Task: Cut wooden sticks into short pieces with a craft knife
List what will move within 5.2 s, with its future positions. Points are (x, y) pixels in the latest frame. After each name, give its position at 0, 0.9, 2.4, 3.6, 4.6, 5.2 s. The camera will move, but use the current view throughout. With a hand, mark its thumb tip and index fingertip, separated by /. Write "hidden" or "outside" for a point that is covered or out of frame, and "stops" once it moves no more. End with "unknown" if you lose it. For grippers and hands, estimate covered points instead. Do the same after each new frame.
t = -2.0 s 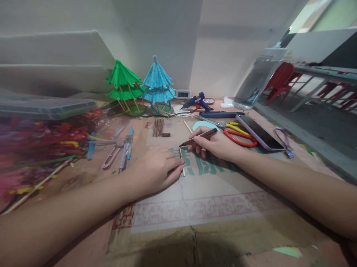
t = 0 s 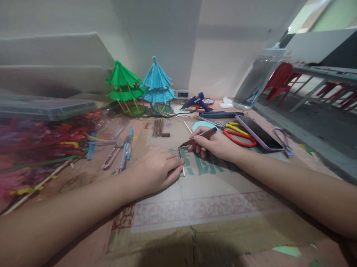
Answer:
left hand: (182, 167)/(181, 167) (182, 166)/(179, 168) (186, 177)/(182, 142) (184, 175)/(182, 143) stops

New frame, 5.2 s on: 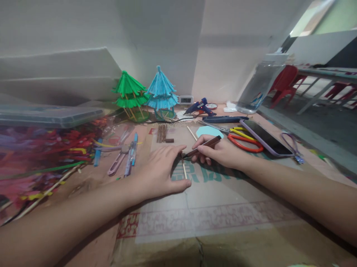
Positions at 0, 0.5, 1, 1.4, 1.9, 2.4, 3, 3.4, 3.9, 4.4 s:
left hand: (188, 182)/(186, 148) (190, 184)/(188, 150) (194, 187)/(180, 171) (194, 187)/(179, 172) (189, 182)/(181, 171) stops

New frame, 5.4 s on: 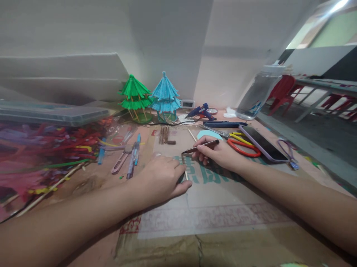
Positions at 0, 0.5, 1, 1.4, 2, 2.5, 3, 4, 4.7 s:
brown marker pen: (200, 148) (201, 148) (201, 149) (201, 148) (205, 153) (204, 155) (244, 150) (205, 152) (204, 155)
left hand: (189, 183)/(181, 173) (188, 183)/(182, 172) (188, 183)/(183, 171) (189, 182)/(188, 152) stops
right hand: (194, 147)/(196, 148) (194, 146)/(197, 148) (194, 148)/(197, 150) (194, 148)/(197, 150) (195, 153)/(201, 156) (194, 155)/(201, 157) (232, 158)/(230, 160) (194, 154)/(198, 154) (193, 156)/(198, 158)

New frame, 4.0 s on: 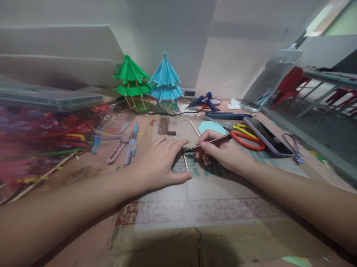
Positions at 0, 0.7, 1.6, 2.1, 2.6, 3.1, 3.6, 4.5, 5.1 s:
right hand: (196, 145)/(200, 146) (195, 147)/(200, 149) (195, 150)/(201, 151) (195, 147)/(200, 149) (196, 148)/(200, 150) (195, 147)/(200, 149) (196, 148)/(201, 151) (195, 147)/(200, 149) (195, 152)/(200, 153)

